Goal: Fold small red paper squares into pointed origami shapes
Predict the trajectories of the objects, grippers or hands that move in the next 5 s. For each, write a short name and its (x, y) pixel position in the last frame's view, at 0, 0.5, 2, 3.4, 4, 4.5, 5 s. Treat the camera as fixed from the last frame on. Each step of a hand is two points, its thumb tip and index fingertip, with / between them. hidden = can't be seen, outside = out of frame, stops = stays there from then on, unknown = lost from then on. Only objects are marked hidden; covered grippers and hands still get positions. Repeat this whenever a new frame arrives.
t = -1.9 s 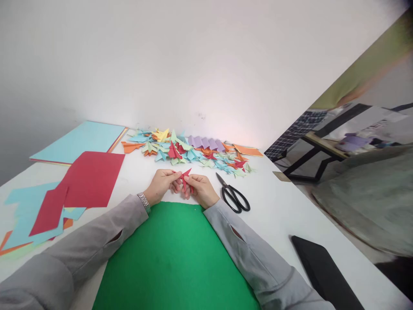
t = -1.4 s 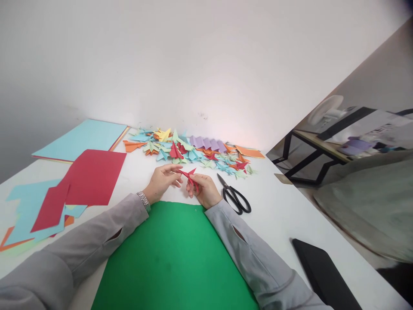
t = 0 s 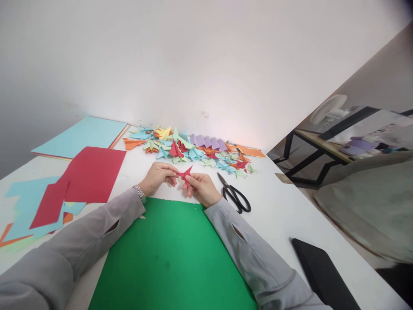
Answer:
left hand: (178, 175)/(179, 174) (179, 176)/(179, 175) (179, 172)/(179, 173) (183, 171)/(177, 177) (180, 166)/(177, 174) (186, 175)/(180, 181) (185, 172)/(179, 182)

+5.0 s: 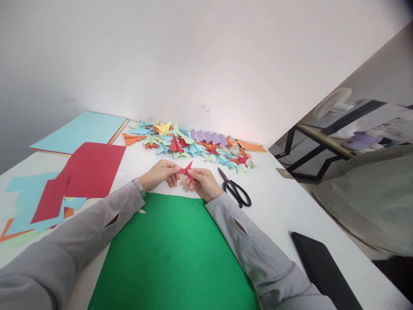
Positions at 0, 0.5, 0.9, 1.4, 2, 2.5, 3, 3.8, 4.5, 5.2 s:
left hand: (185, 167)/(179, 177) (184, 164)/(178, 173) (185, 168)/(178, 174) (186, 170)/(180, 177) (183, 173)/(181, 178) (188, 174)/(180, 180) (188, 172)/(179, 178) (188, 176)/(180, 180) (190, 179)/(181, 183) (186, 168)/(180, 180)

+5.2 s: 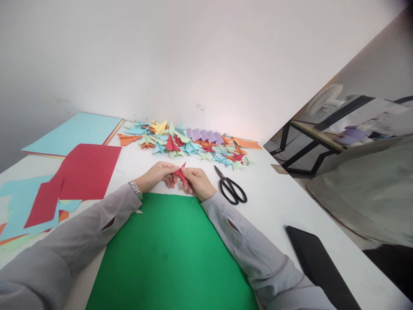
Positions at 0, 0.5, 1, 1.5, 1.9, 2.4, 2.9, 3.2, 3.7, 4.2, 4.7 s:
left hand: (182, 167)/(176, 179) (184, 170)/(175, 178) (178, 160)/(174, 170) (184, 168)/(176, 172) (183, 167)/(176, 174) (180, 161)/(177, 175) (184, 169)/(177, 173) (184, 168)/(177, 175) (179, 161)/(177, 172) (178, 162)/(174, 171) (172, 158)/(174, 165)
right hand: (180, 166)/(183, 182) (177, 170)/(181, 182) (180, 167)/(177, 177) (178, 170)/(177, 179) (179, 170)/(178, 178) (181, 168)/(179, 174) (179, 169)/(179, 178) (179, 169)/(180, 177) (181, 167)/(182, 174) stops

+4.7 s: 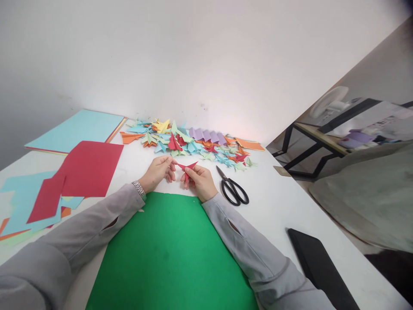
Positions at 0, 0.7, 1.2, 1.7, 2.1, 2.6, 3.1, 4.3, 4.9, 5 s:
left hand: (175, 157)/(176, 164) (183, 163)/(176, 169) (182, 164)/(174, 168) (185, 166)/(179, 172) (185, 169)/(179, 175) (187, 173)/(179, 177) (182, 163)/(179, 173) (175, 156)/(172, 165) (188, 168)/(186, 167) (190, 170)/(185, 170)

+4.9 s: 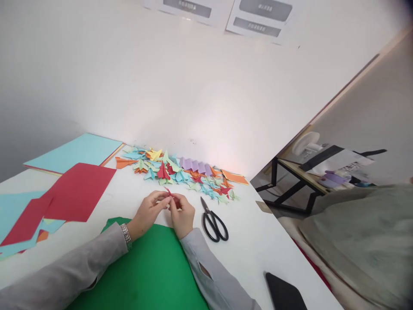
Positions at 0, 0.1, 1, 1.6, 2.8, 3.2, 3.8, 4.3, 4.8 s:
small red folded origami paper: (169, 195) (167, 196) (168, 202) (168, 205) (169, 205) (168, 206) (170, 205) (168, 207) (165, 210)
left hand: (171, 198)/(170, 197) (172, 201)/(169, 200) (170, 207)/(166, 202) (169, 208)/(169, 204) (169, 207)/(168, 202) (169, 208)/(168, 204) (170, 209)/(168, 203) (168, 209)/(165, 206) (170, 207)/(169, 207)
right hand: (170, 198)/(169, 196) (165, 203)/(163, 199) (167, 206)/(171, 205) (168, 207)/(170, 205) (167, 207)/(170, 202) (167, 208)/(171, 204) (167, 207)/(171, 203) (167, 209)/(171, 206) (168, 209)/(168, 209)

